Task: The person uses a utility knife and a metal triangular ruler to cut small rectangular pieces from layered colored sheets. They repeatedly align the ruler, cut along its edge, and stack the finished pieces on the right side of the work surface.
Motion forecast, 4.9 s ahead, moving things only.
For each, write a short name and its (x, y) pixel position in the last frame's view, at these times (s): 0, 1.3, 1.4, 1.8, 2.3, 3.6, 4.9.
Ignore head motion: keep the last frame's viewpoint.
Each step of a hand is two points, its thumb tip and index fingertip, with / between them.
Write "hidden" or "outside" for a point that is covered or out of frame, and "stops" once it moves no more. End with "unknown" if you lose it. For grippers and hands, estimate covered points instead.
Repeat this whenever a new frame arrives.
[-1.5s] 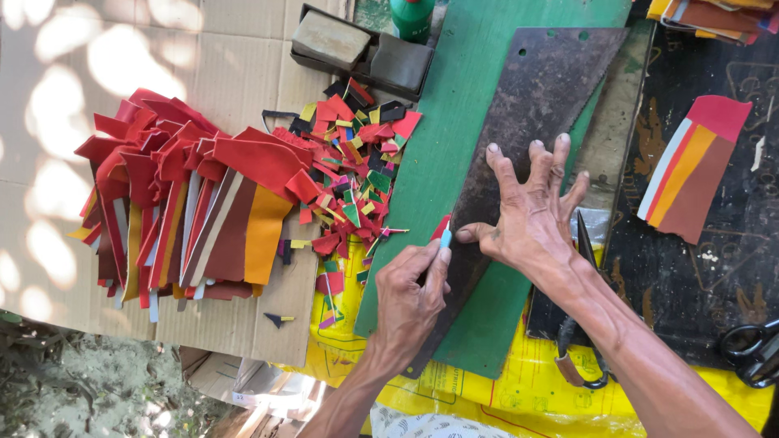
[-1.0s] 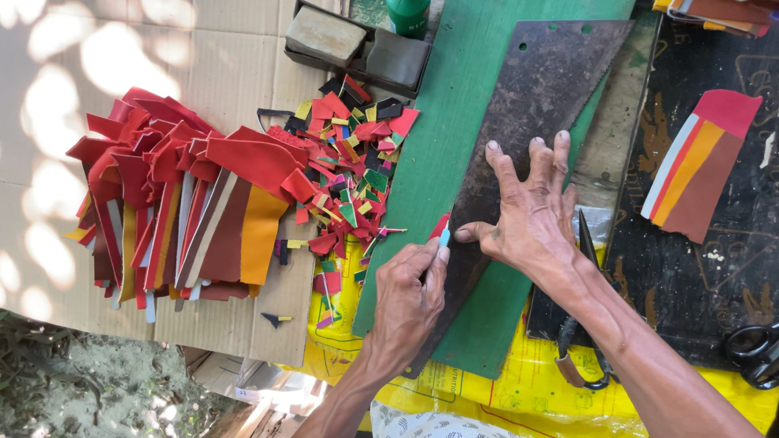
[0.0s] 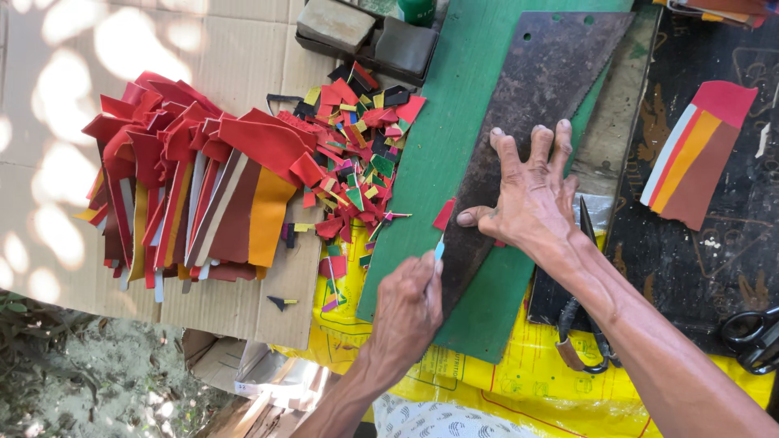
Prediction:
rusty tapered saw blade: (511, 144) (513, 136) (509, 145) (511, 141) (508, 137) (499, 133) (472, 124)
light blue utility knife: (438, 251) (447, 222) (441, 243) (432, 265) (447, 220) (389, 331) (330, 289)
left hand: (438, 265)/(439, 255) (441, 253)/(445, 231) (439, 255)/(443, 235) (431, 274)/(434, 256) (443, 233)/(448, 221) (412, 340)/(393, 332) (349, 294)/(343, 294)
right hand: (459, 223)/(497, 133) (462, 225)/(498, 134) (463, 224)/(498, 131) (462, 222)/(498, 131) (464, 222)/(497, 133) (464, 203)/(504, 133) (702, 165)/(734, 139)

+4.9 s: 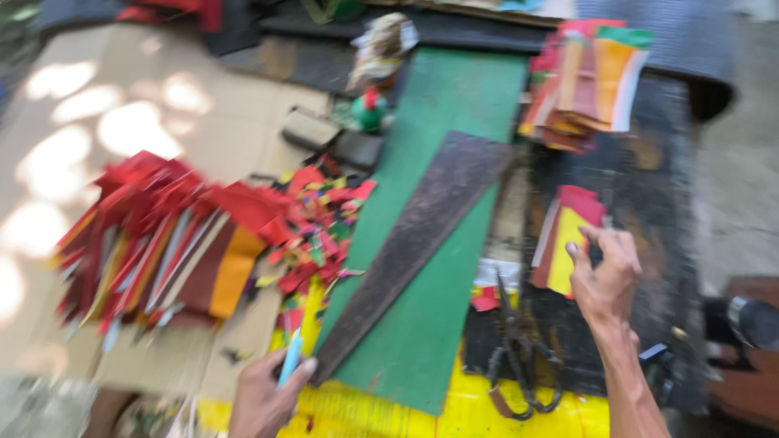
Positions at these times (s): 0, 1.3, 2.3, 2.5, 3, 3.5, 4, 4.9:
rusty tapered saw blade: (420, 219) (433, 227) (425, 221) (420, 222) (445, 240) (440, 246) (439, 238) (441, 240)
light blue utility knife: (291, 358) (252, 265) (317, 340) (284, 314) (337, 380) (348, 406) stops
orange, brown and cream striped piece with red top: (225, 255) (322, 246) (462, 303) (462, 302) (442, 297) (450, 298) stops
left hand: (309, 362)/(303, 364) (289, 267)/(280, 267) (344, 356)/(308, 345) (316, 342)/(300, 331) (363, 384)/(368, 386) (371, 400)/(372, 401) (370, 398)/(370, 404) (372, 400)/(372, 413)
right hand: (572, 244)/(585, 227) (446, 305)/(450, 277) (484, 344)/(495, 314) (484, 345)/(490, 317) (452, 296)/(456, 271) (459, 289)/(464, 263) (423, 281)/(434, 232) (437, 324)/(431, 235)

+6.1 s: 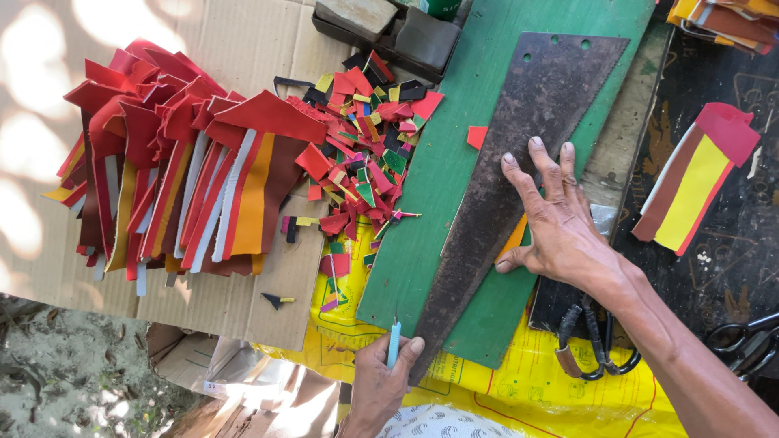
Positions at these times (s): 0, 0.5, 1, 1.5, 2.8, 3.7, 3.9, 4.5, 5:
light blue utility knife: (393, 344) (392, 343) (392, 343) (391, 342) (342, 281) (481, 156) (481, 156) (469, 188) (481, 157)
left hand: (419, 341)/(417, 351) (420, 342)/(417, 353) (418, 341)/(416, 353) (418, 342)/(416, 353) (357, 298)/(351, 272) (478, 168)/(475, 166) (479, 170)/(479, 171) (465, 200)/(467, 191) (475, 170)/(477, 162)
right hand: (499, 274)/(503, 159) (499, 274)/(501, 159) (498, 274)/(502, 160) (497, 274)/(502, 161) (481, 220)/(502, 143) (497, 212)/(501, 142) stops

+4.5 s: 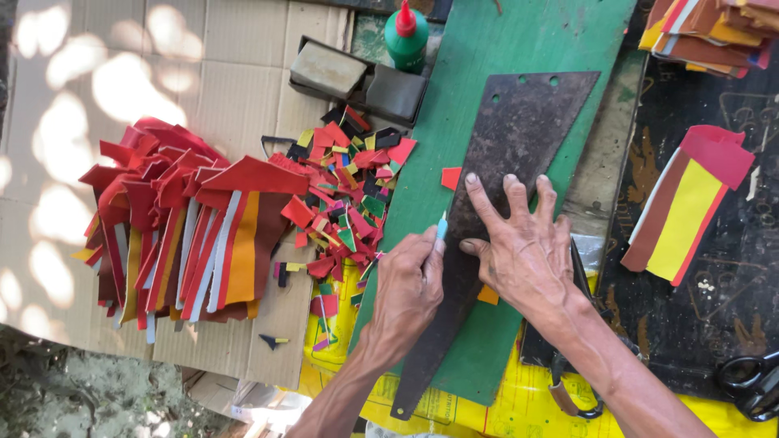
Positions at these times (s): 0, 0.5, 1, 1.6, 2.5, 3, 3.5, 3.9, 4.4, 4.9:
rusty tapered saw blade: (494, 201) (495, 195) (497, 191) (494, 193) (483, 202) (484, 207) (424, 164) (414, 174) (423, 179) (474, 204)
light blue utility knife: (442, 229) (453, 196) (443, 234) (453, 190) (376, 158) (378, 373) (199, 301) (183, 305) (223, 300) (352, 343)
orange, brown and cream striped piece with red top: (488, 294) (488, 294) (488, 294) (488, 294) (488, 294) (488, 294) (488, 294) (473, 277) (465, 265) (466, 277)
left hand: (439, 241)/(441, 232) (448, 210)/(450, 201) (437, 256)/(443, 240) (450, 205)/(451, 206) (401, 160)/(395, 156) (402, 382)/(380, 379) (230, 304)/(234, 284) (212, 306)/(224, 283) (244, 313)/(260, 292) (373, 357)/(382, 349)
right hand: (475, 247)/(473, 178) (476, 244)/(471, 177) (473, 246)/(472, 178) (476, 246)/(471, 177) (471, 240)/(472, 177) (469, 224)/(479, 176) (485, 254)/(445, 225) (472, 266)/(455, 261) (483, 310)/(527, 258) (450, 297)/(483, 244)

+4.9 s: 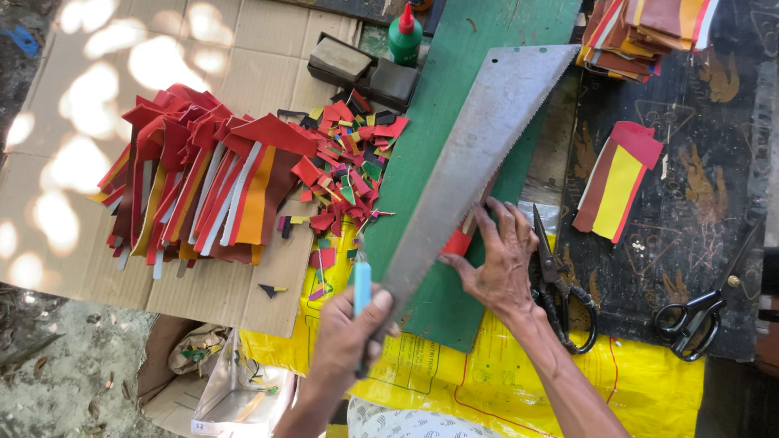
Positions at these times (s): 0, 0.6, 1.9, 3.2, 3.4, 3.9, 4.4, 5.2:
rusty tapered saw blade: (472, 164) (468, 181) (472, 172) stops
light blue utility knife: (362, 288) (369, 335) stops
orange, brown and cream striped piece with red top: (463, 236) (422, 208) stops
left hand: (382, 298)/(387, 300) (391, 336)/(395, 341) (394, 334)/(395, 342) (394, 334)/(393, 344) (394, 332)/(393, 342) (393, 332)/(392, 343) (393, 333)/(392, 343) (391, 336)/(388, 351)
right hand: (447, 262)/(477, 208) (471, 258)/(490, 206) (453, 192)/(461, 160) (457, 252)/(460, 166) (456, 251)/(460, 165) (454, 251)/(459, 166) (456, 259)/(459, 166) (436, 239)/(459, 162)

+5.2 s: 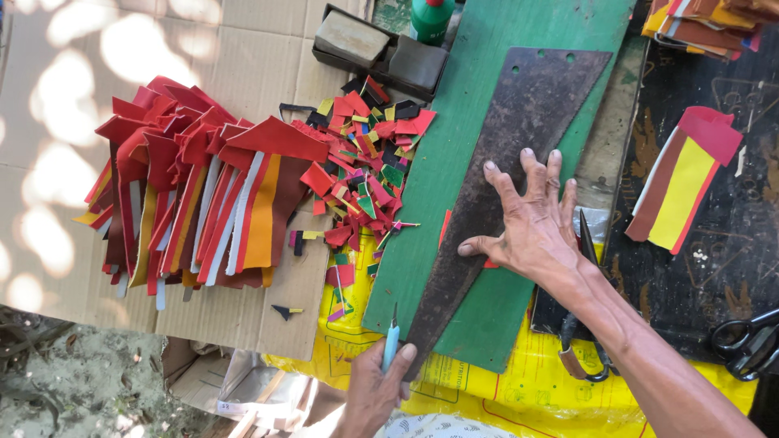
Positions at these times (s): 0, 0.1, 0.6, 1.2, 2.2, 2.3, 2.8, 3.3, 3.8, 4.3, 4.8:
light blue utility knife: (391, 347) (361, 361) (446, 242) (448, 240) (433, 278) (447, 243) (444, 246) (430, 286) (437, 218) (446, 243) (444, 246)
left hand: (411, 352)/(408, 363) (384, 352)/(381, 349) (449, 257)/(451, 240) (447, 251)/(447, 246) (432, 287)/(434, 273) (443, 263)/(445, 248) (443, 256)/(445, 250) (424, 300)/(427, 287) (444, 218)/(433, 225) (448, 258)/(450, 245) (442, 257)/(443, 245)

